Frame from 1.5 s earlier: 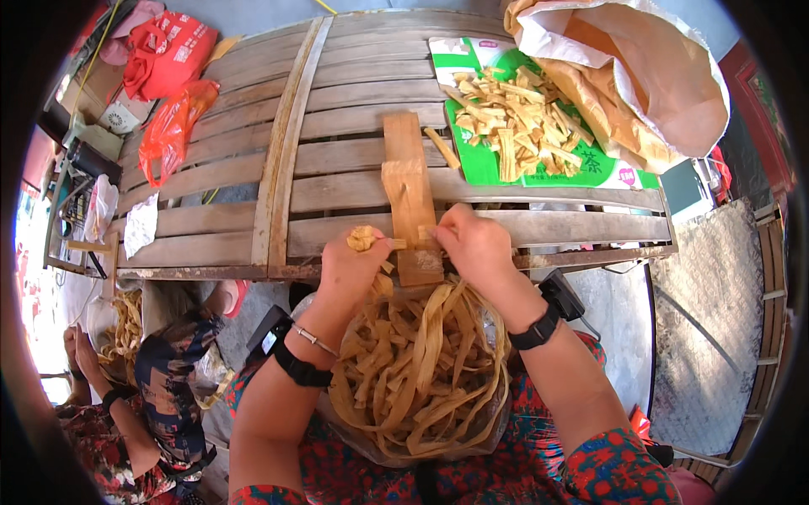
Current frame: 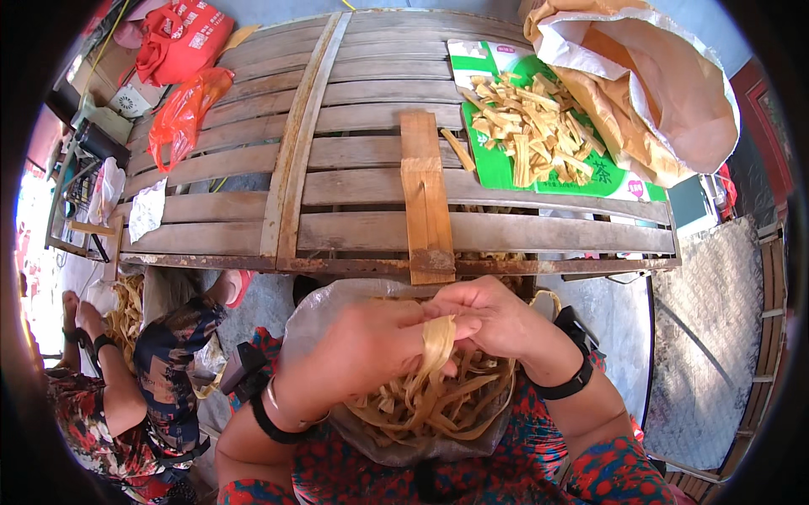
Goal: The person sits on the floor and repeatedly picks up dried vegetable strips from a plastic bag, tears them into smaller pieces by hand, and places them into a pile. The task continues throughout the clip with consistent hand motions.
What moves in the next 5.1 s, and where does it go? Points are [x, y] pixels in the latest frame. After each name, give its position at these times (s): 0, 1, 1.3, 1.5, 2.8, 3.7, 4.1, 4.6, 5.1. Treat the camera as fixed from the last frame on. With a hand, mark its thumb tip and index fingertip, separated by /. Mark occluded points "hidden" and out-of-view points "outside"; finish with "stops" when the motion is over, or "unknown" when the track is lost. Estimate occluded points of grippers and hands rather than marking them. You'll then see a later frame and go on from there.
long dried yellow strip: [437, 338] [404, 313] [401, 301] [425, 281] [419, 352] [416, 314] [410, 293] [421, 292] [427, 279]
left hand: [458, 378]/[481, 325] [383, 290]/[390, 286] [419, 307]/[419, 301] [404, 272]/[402, 274] [457, 387]/[474, 340] [405, 303]/[411, 305] [392, 282]/[399, 265] [404, 274]/[409, 266] [403, 271]/[406, 261]
right hand: [425, 312]/[428, 328] [432, 310]/[447, 353] [424, 299]/[437, 342] [448, 275]/[454, 287] [439, 310]/[444, 325] [428, 312]/[438, 325] [439, 286]/[454, 323] [443, 290]/[454, 317] [451, 273]/[454, 292]

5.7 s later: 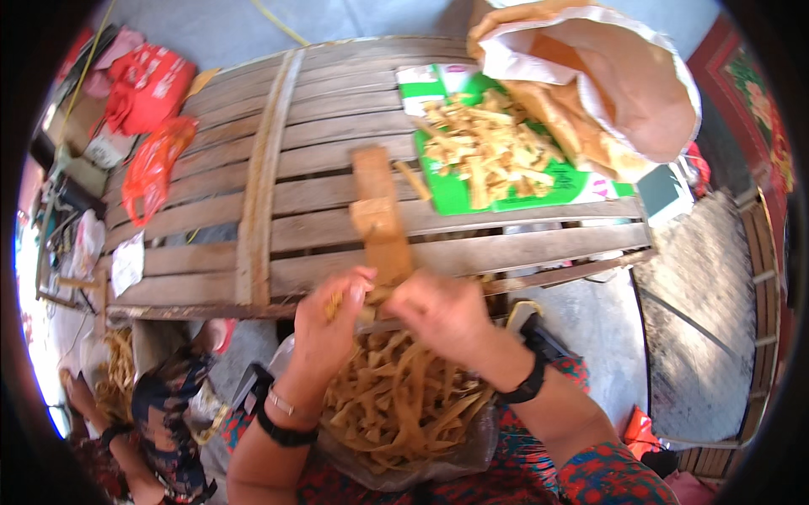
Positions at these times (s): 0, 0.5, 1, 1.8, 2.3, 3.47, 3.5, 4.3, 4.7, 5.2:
long dried yellow strip: [375, 298] [393, 346] [382, 335] [358, 329] [386, 279] [383, 329] [383, 331] [381, 328] [403, 295] hidden
left hand: [359, 285]/[364, 289] [416, 368]/[423, 335] [393, 340]/[388, 324] [386, 340]/[384, 333] [363, 269]/[362, 273] [396, 341]/[391, 320] [395, 342]/[392, 322] [376, 328]/[385, 307] [380, 310]/[389, 301] [427, 346]/[429, 359]
right hand: [393, 304]/[405, 306] [403, 332]/[409, 358] [401, 321]/[410, 330] [395, 321]/[407, 362] [414, 268]/[430, 261] [401, 323]/[396, 326] [402, 325]/[396, 328] [400, 316]/[408, 348] [426, 293]/[428, 328] [486, 255]/[506, 214]

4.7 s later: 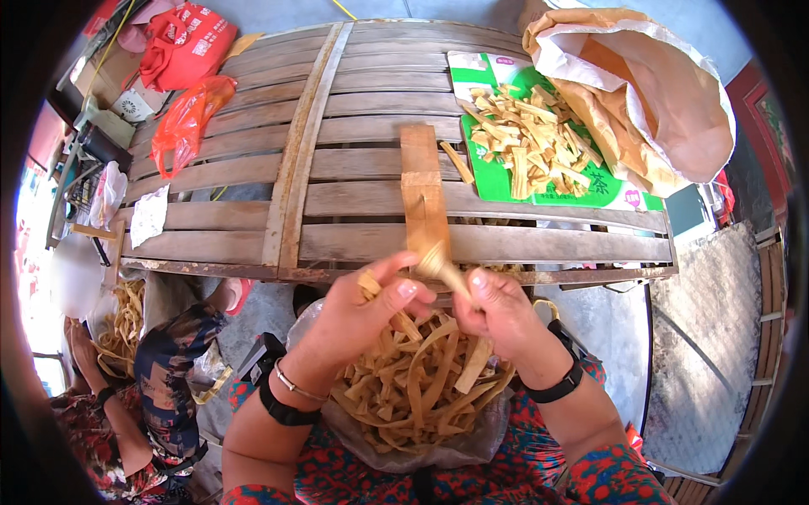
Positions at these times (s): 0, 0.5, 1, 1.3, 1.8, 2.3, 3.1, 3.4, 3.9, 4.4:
long dried yellow strip: hidden [461, 296] [493, 395] [465, 314] [444, 298] [413, 307] [422, 307] [425, 256] [409, 306] hidden
left hand: [419, 284]/[426, 276] [457, 327]/[455, 341] [507, 432]/[491, 443] [452, 335]/[455, 309] [431, 308]/[431, 291] [381, 289]/[393, 296] [404, 301]/[401, 291] [399, 256]/[395, 248] [381, 264]/[375, 265] [361, 337]/[350, 334]
right hand: [467, 272]/[462, 307] [528, 242]/[554, 204] [498, 318]/[506, 325] [461, 304]/[459, 319] [448, 303]/[454, 303] [466, 280]/[443, 290] [438, 287]/[440, 295] [448, 252]/[451, 251] [416, 315]/[420, 301] [412, 416]/[403, 408]

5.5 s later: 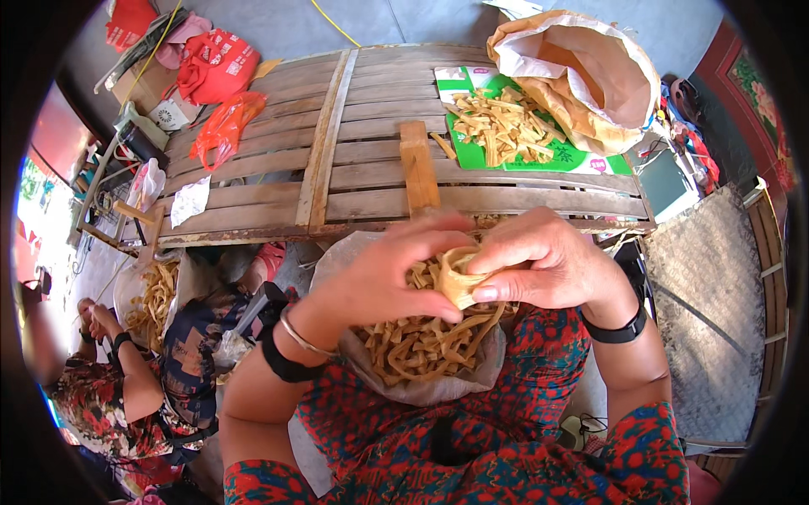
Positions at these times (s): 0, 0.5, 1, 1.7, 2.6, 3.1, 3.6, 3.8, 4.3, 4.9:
long dried yellow strip: [458, 278] [473, 213] [438, 199] [440, 243] [410, 219] [422, 219] [441, 201] [433, 248] [424, 243] [419, 243]
left hand: [450, 306]/[465, 248] [426, 225]/[431, 216] [430, 211]/[427, 217] [444, 249]/[448, 225] [395, 195]/[398, 193] [405, 213]/[402, 208] [397, 193]/[396, 190] [434, 237]/[440, 246] [440, 246]/[444, 219] [417, 233]/[421, 230]
right hand: [477, 306]/[471, 284] [513, 207]/[523, 203] [441, 201]/[445, 200] [426, 245]/[418, 256] [432, 219]/[432, 258] [436, 215]/[443, 227] [442, 199]/[453, 195] [419, 235]/[430, 228] [411, 242]/[411, 253] [420, 240]/[435, 252]

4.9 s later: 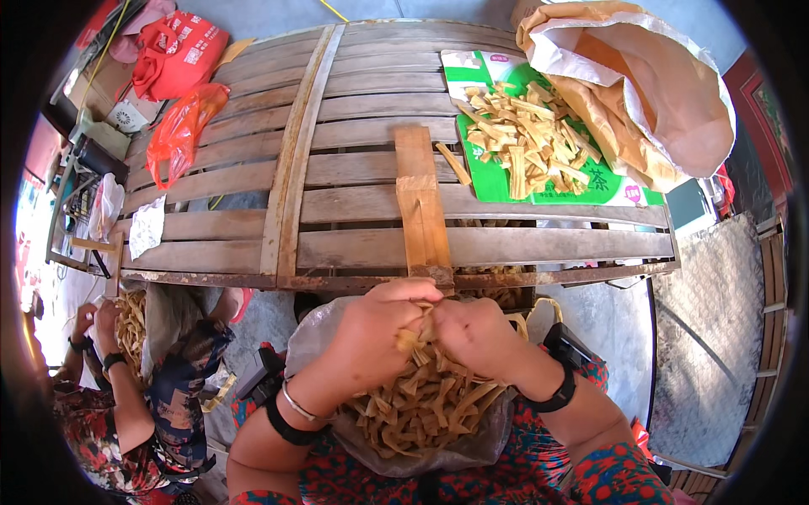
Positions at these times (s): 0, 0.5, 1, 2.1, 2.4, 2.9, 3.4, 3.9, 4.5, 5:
long dried yellow strip: [422, 328] [408, 305] [422, 256] [454, 384] [438, 340] [417, 315] [417, 297] [429, 251] [454, 372] [430, 341]
left hand: [420, 321]/[426, 315] [412, 307]/[414, 291] [403, 248]/[401, 248] [465, 394]/[453, 409] [443, 352]/[454, 322] [424, 323]/[422, 309] [405, 305]/[407, 283] [408, 252]/[405, 248] [463, 364]/[460, 367] [430, 342]/[442, 317]
right hand: [424, 325]/[442, 332] [434, 300]/[439, 343] [442, 245]/[460, 241] [435, 340]/[444, 334] [426, 338]/[428, 346] [422, 326]/[425, 313] [440, 290]/[438, 336] [451, 246]/[462, 243] [428, 338]/[447, 330] [428, 320]/[421, 321]

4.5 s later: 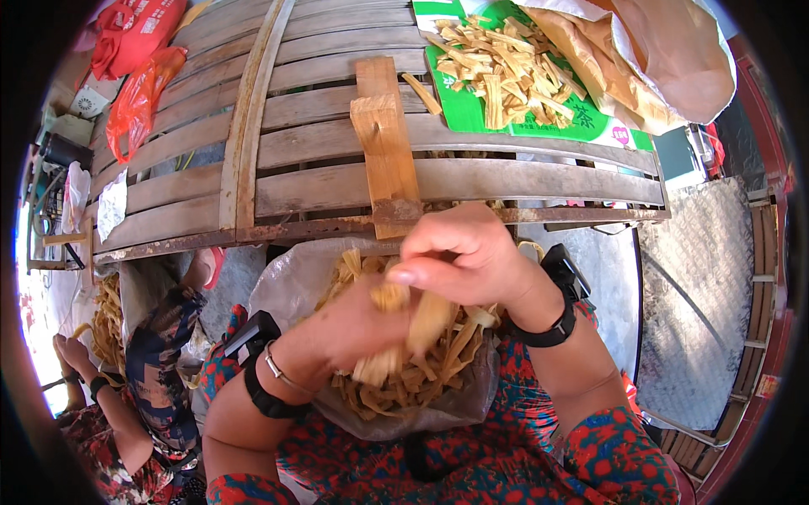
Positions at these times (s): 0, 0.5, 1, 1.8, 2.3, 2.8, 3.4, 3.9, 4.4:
long dried yellow strip: [427, 322] [396, 285] [388, 258] [391, 199] [382, 251] [406, 271] [383, 263] [383, 249] [388, 187]
left hand: [438, 311]/[436, 315] [396, 286]/[407, 255] [384, 263]/[386, 258] [363, 200]/[361, 194] [386, 222]/[392, 225] [405, 293]/[420, 252] [383, 270]/[389, 247] [377, 258]/[374, 216] [363, 186]/[364, 184]
right hand: [390, 281]/[415, 271] [393, 261]/[385, 263] [391, 258]/[396, 276] [419, 192]/[431, 194] [386, 258]/[405, 253] [393, 277]/[387, 289] [391, 273]/[397, 268] [397, 240]/[398, 269] [415, 186]/[429, 181]

